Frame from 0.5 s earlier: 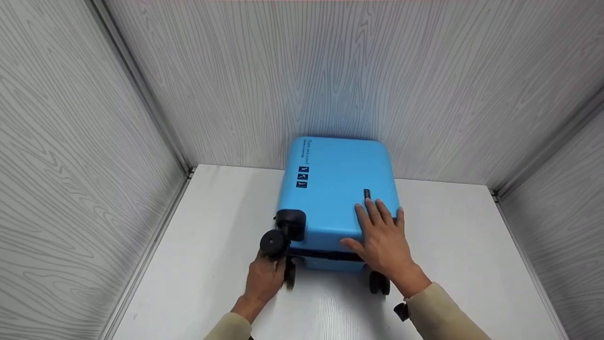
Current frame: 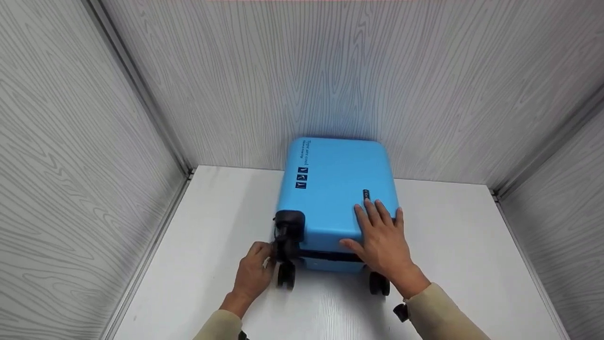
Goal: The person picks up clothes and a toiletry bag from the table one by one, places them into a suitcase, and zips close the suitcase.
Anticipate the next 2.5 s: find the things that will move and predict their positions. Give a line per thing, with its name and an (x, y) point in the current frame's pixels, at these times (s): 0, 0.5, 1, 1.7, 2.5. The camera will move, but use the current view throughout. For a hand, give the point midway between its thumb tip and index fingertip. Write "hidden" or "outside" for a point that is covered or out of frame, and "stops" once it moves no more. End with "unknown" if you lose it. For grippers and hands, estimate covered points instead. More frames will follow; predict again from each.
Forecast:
black suitcase zipper pull: (274, 250) (271, 245) (271, 242) (271, 238) (272, 224)
left hand: (273, 248) (267, 243) (266, 240) (267, 234) (267, 220)

